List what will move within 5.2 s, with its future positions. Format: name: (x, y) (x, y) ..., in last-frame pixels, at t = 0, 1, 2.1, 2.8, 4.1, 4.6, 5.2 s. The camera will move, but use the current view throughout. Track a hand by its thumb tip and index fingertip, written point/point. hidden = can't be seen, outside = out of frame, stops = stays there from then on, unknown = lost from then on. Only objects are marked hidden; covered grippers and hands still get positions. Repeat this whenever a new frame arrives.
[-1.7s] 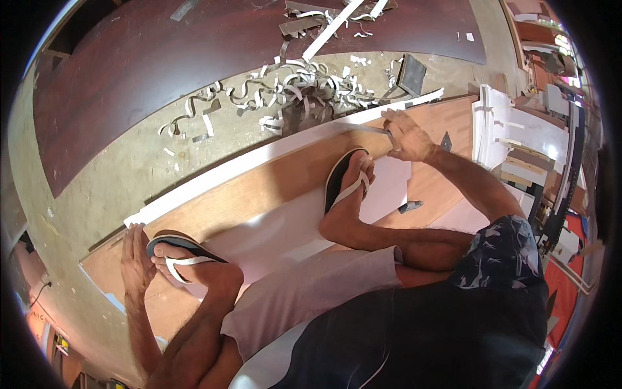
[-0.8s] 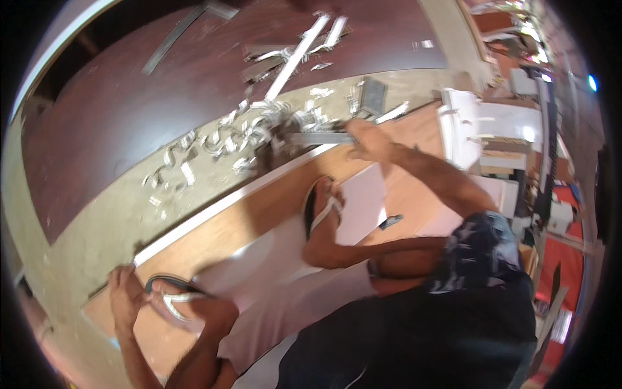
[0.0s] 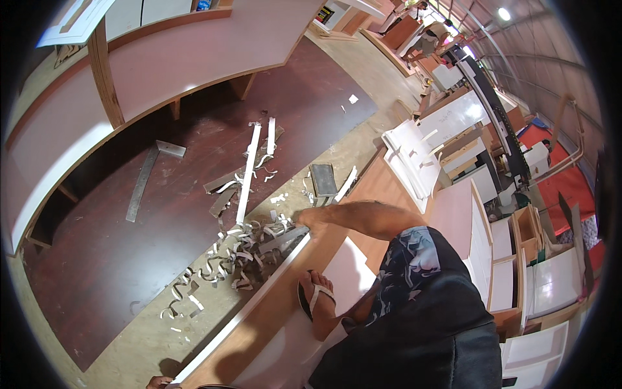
flat metal file: (285, 238) (182, 379) (194, 379) (186, 377) (194, 374) (172, 347) (197, 374)
long wooden plank with white laminate: (253, 309) (189, 363) stops
left hand: outside/(168, 377) (152, 372)/(156, 371) (180, 383)/(182, 377) (176, 379)/(178, 375) (181, 378)/(185, 373) (165, 370)/(164, 362) (169, 373)/(167, 373)
right hand: (319, 241)/(303, 234) (195, 381)/(207, 375) (198, 384)/(217, 377) (188, 381)/(208, 377) (193, 377)/(212, 370) (185, 358)/(195, 351) (209, 377)/(222, 370)

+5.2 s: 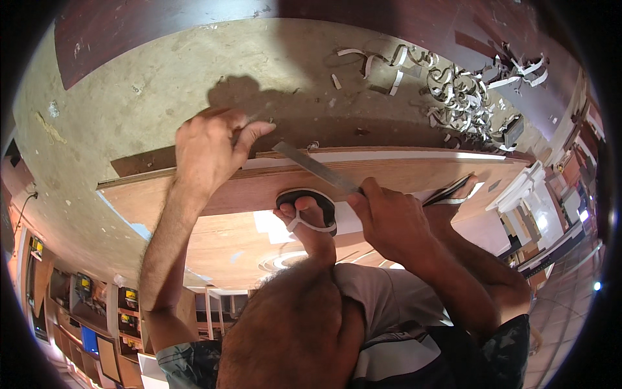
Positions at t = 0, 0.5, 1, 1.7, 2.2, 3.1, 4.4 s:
flat metal file: (319, 169) (318, 169) (311, 157) (360, 118) (378, 135) (317, 170) (327, 163)
left hand: (259, 134)/(253, 130) (275, 153)/(290, 148) (271, 146)/(284, 144) (294, 143)/(285, 144) (292, 148)/(282, 147) (272, 154)/(285, 148) (289, 148)/(298, 142)
right hand: (352, 198)/(369, 198) (339, 188)/(362, 190) (332, 174)/(355, 176) (392, 160)/(400, 161) (407, 165)/(414, 174) (338, 189)/(363, 194) (350, 182)/(372, 188)

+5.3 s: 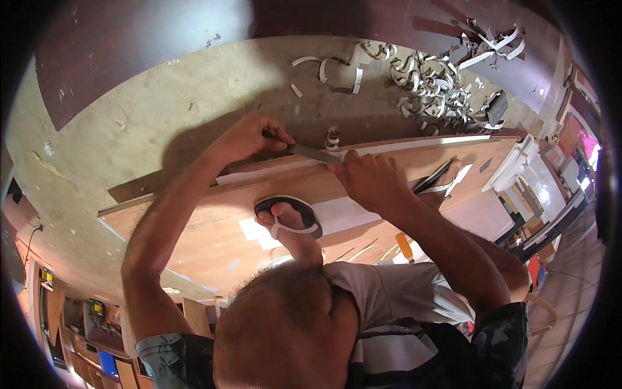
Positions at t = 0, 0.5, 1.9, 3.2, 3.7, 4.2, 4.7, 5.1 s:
flat metal file: (316, 155) (338, 165) (340, 147) (358, 164) (376, 159) (378, 153) (378, 139) (383, 154)
left hand: (281, 150)/(289, 145) (306, 156)/(313, 149) (313, 140)/(317, 134) (323, 150)/(326, 144) (347, 145)/(349, 141) (348, 138)/(350, 134) (351, 129)/(352, 126) (353, 142)/(354, 137)
right hand: (333, 167)/(355, 169) (357, 181)/(380, 185) (357, 160)/(376, 162) (377, 178)/(395, 179) (398, 173)/(412, 176) (396, 165)/(410, 169) (400, 153)/(411, 156) (406, 174)/(416, 172)

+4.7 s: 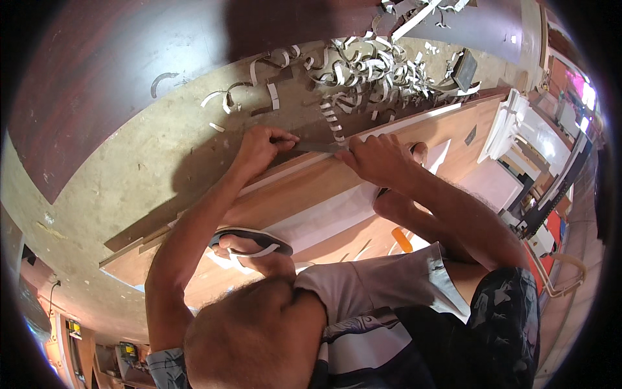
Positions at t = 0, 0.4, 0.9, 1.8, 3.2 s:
flat metal file: (320, 147) (326, 162) (346, 153) (348, 142) (379, 142)
left hand: (291, 144)/(293, 139) (293, 158)/(295, 151) (315, 147)/(316, 141) (318, 141)/(317, 136) (349, 135)/(348, 130)
right hand: (343, 156)/(361, 154) (353, 177)/(368, 171) (370, 161)/(388, 159) (373, 150)/(389, 150) (403, 151)/(418, 154)

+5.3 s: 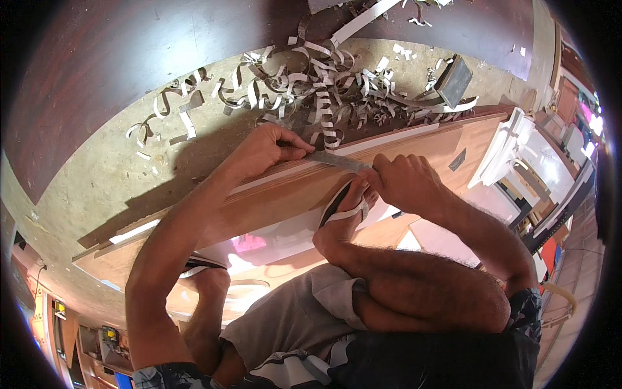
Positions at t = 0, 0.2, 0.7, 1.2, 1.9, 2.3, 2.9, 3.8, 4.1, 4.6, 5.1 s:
flat metal file: (339, 161) (334, 152) (353, 156) (360, 155) (351, 151) (372, 151) (383, 152) (385, 137) (402, 144) (399, 131) (415, 136)
left hand: (297, 158)/(305, 152) (296, 149)/(302, 142) (318, 149)/(322, 144) (328, 147)/(329, 142) (320, 144)/(320, 140) (340, 141)/(340, 136) (351, 139)/(351, 135) (357, 129)/(353, 127) (375, 132)/(371, 127) (373, 124)/(371, 119) (393, 126)/(389, 124)
right hand: (365, 176)/(384, 175) (356, 163)/(374, 159) (379, 168)/(397, 167) (384, 165)/(404, 168) (372, 161)/(393, 165) (396, 162)/(415, 165) (408, 161)/(425, 167) (406, 148)/(420, 149) (420, 153)/(434, 157) (417, 142)/(431, 142) (435, 148)/(447, 149)

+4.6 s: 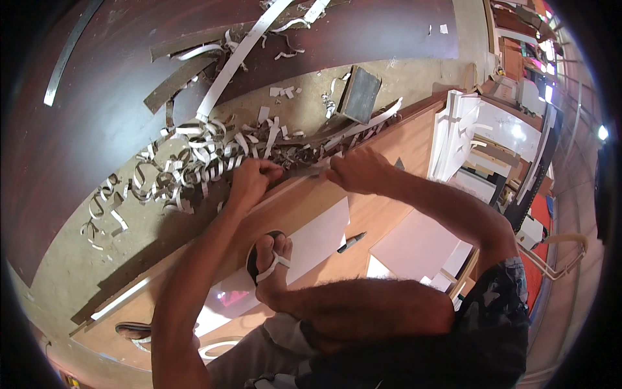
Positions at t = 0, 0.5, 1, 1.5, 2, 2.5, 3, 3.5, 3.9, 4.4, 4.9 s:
flat metal file: (306, 172) (325, 172) (333, 166) (331, 166) (313, 134) (363, 81) (89, 258) hidden (67, 309) (105, 303) (115, 306)
left hand: (280, 173)/(278, 169) (298, 170)/(296, 168) (304, 165)/(303, 161) (306, 162)/(302, 160) (272, 149)/(263, 123) (41, 304)/(40, 299) (97, 327)/(69, 311) unknown
right hand: (325, 178)/(346, 171) (347, 177)/(365, 172) (353, 168)/(371, 167) (354, 168)/(371, 166) (332, 155)/(341, 137) (361, 100)/(361, 88) (137, 249)/(121, 226) (71, 305)/(49, 280) (91, 285)/(88, 272) (109, 283)/(113, 276) (115, 284)/(121, 281)

